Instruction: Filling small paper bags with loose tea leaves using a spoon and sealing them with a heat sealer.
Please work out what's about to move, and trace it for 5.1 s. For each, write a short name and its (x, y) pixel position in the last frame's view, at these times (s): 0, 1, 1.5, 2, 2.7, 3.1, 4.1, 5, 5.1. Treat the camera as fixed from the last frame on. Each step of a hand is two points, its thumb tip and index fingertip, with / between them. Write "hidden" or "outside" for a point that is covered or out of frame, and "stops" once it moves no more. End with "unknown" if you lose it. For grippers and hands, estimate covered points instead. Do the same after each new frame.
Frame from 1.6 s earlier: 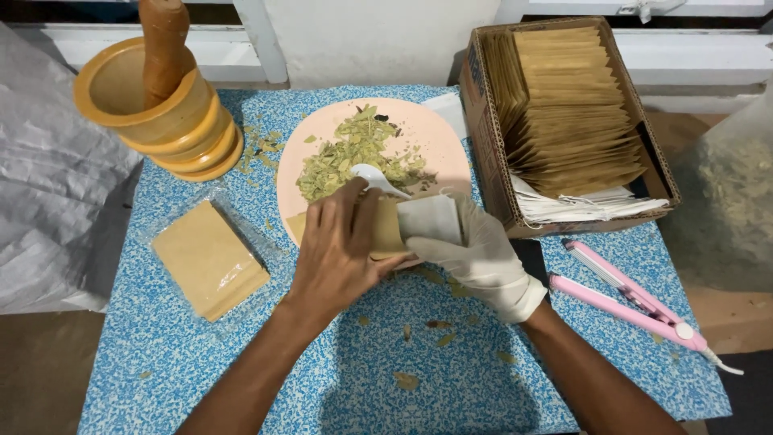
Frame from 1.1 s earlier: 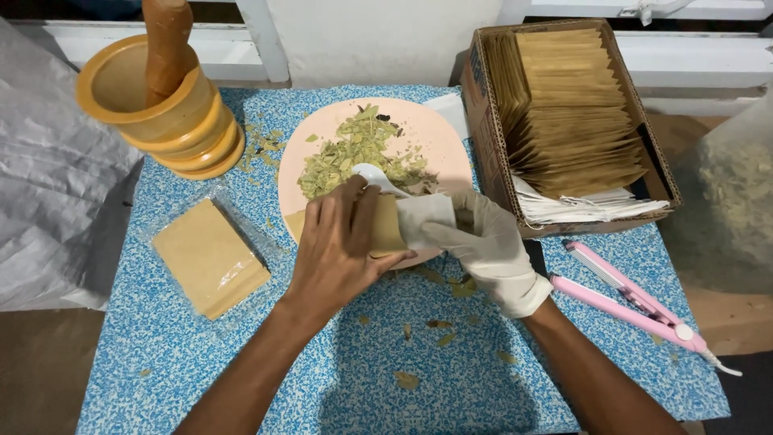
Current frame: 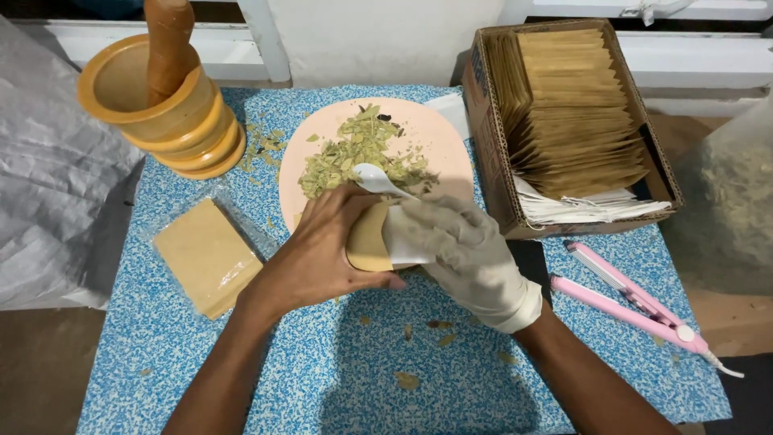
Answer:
brown paper pouch: (360, 234) (368, 248) (369, 249) (372, 253) (382, 258) (385, 260) (372, 239) (381, 250) (382, 251)
left hand: (404, 290)/(380, 206) (406, 305)/(390, 223) (408, 307)/(395, 223) (408, 312)/(399, 227) (423, 315)/(412, 230) (426, 318)/(415, 234) (413, 294)/(398, 208) (424, 305)/(410, 217) (425, 308)/(413, 218)
right hand: (412, 244)/(398, 232) (412, 246)/(396, 235) (421, 248)/(404, 238) (424, 245)/(408, 235) (424, 244)/(406, 237) (427, 241)/(406, 236) (413, 239)/(414, 214) (404, 272)/(406, 275) (409, 270)/(405, 269)

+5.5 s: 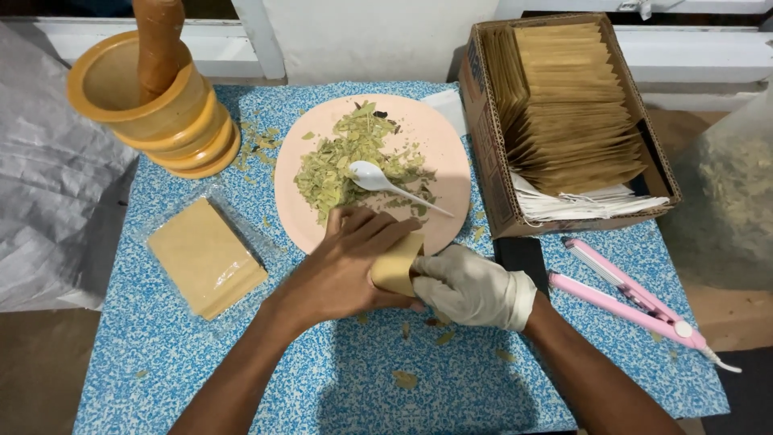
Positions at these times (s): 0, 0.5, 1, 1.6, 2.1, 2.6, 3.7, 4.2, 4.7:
brown paper pouch: (386, 261) (379, 253) (370, 242) (376, 252) stops
left hand: (421, 313)/(419, 228) (420, 312)/(412, 219) (413, 299)/(399, 210) (417, 321)/(407, 222) stops
right hand: (417, 285)/(404, 276) (417, 283)/(405, 278) (418, 273)/(392, 251) (409, 276)/(397, 273) (407, 279)/(400, 288) (404, 285)/(408, 298) (414, 272)/(410, 284) (411, 282)/(395, 273) (413, 277)/(392, 276)

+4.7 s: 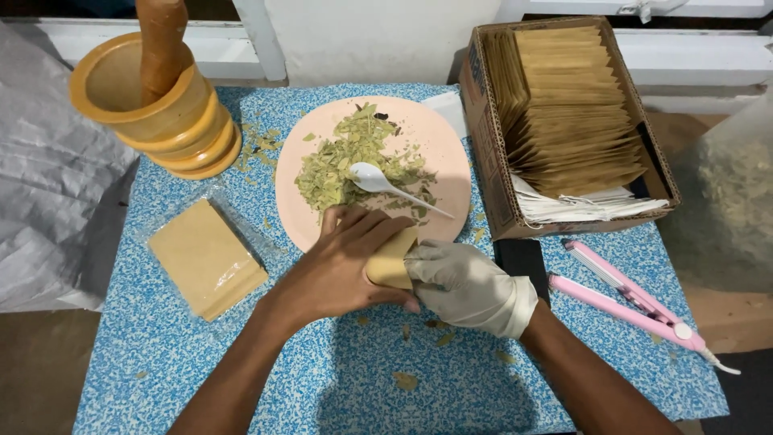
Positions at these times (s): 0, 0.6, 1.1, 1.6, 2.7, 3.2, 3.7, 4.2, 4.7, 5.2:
brown paper pouch: (383, 256) (375, 235) (379, 239) (384, 240) (383, 241) (388, 245) (392, 248) (401, 227) (417, 228) (408, 222)
left hand: (418, 318)/(411, 225) (426, 289)/(398, 198) (425, 288)/(404, 198) (429, 285)/(407, 196) (427, 292)/(404, 193) (428, 293)/(413, 199) (427, 313)/(413, 196) (387, 210)/(389, 213) (396, 216)/(398, 228) (388, 204)/(390, 222)
right hand: (415, 278)/(395, 276) (422, 225)/(417, 216) (417, 235)/(429, 223) (402, 234)/(389, 237) (403, 246)/(403, 275) (392, 261)/(385, 249) (406, 260)/(405, 259) (438, 231)/(410, 220) (426, 205)/(430, 206) (442, 239)/(428, 202)

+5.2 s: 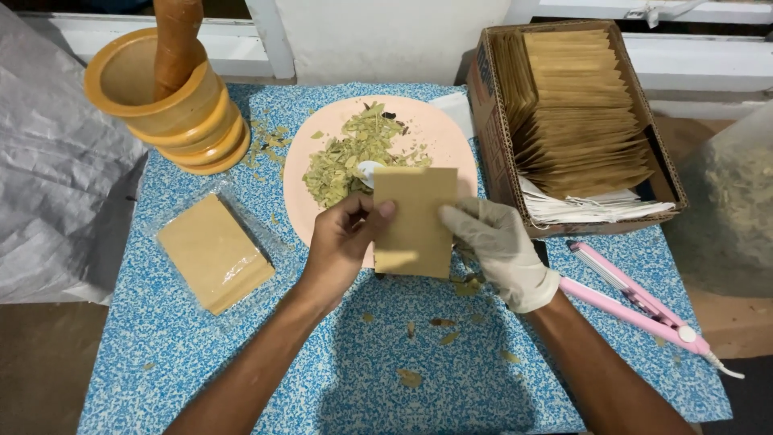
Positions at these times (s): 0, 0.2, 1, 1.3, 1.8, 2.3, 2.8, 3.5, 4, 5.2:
brown paper pouch: (414, 222) (412, 218) (427, 220) (427, 226) (422, 239) (420, 244) (417, 244) (412, 237) (417, 238) (414, 231)
left hand: (395, 204)/(396, 222) (391, 199)/(390, 222) (412, 218)/(406, 235) (414, 219)/(411, 233) (413, 222)/(409, 235) (411, 217)/(403, 232) (408, 218)/(402, 232) (396, 217)/(390, 222) (399, 222)/(392, 219) (395, 217)/(392, 216)
right hand: (449, 239)/(434, 203) (416, 216)/(422, 220) (433, 214)/(435, 212) (423, 217)/(430, 211) (423, 218)/(430, 204) (422, 222)/(425, 212) (428, 225)/(426, 219) (426, 224)/(430, 221) (428, 224)/(431, 211) (580, 306)/(618, 256)

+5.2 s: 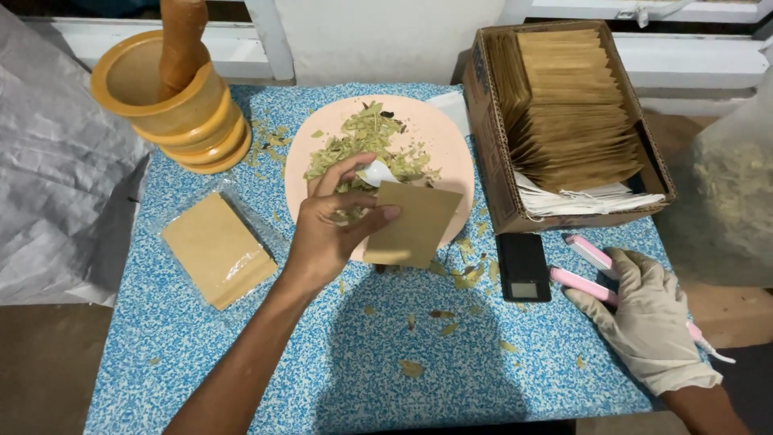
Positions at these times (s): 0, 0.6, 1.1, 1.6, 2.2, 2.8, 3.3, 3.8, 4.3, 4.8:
brown paper pouch: (411, 225) (415, 220) (412, 223) (407, 232) (425, 242) stops
pink heat sealer: (627, 294) (626, 290) (528, 218) (470, 207) (472, 222) (474, 225) (475, 225) (474, 226) (477, 227) (481, 225)
left hand: (392, 212)/(389, 211) (391, 207)/(397, 202) (391, 209)/(396, 204) (396, 212)/(403, 209) (411, 232)/(419, 217) (413, 230)/(422, 214) (411, 231)/(422, 220) stops
right hand: (574, 297)/(610, 248) (598, 305)/(610, 246) (497, 225)/(510, 190) (431, 222)/(439, 194) (436, 238)/(455, 221) (441, 242)/(467, 225) (438, 239)/(464, 234) (440, 240)/(470, 237) stops

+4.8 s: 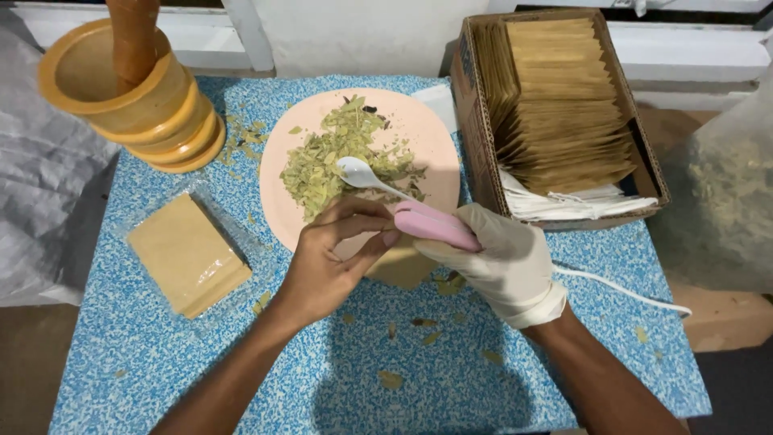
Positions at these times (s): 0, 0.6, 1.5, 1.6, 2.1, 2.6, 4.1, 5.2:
left hand: (393, 240)/(398, 227) (390, 236)/(396, 233) (395, 233)/(398, 233) (394, 232)/(397, 235) (394, 233)/(395, 239) (395, 233)/(394, 238) stops

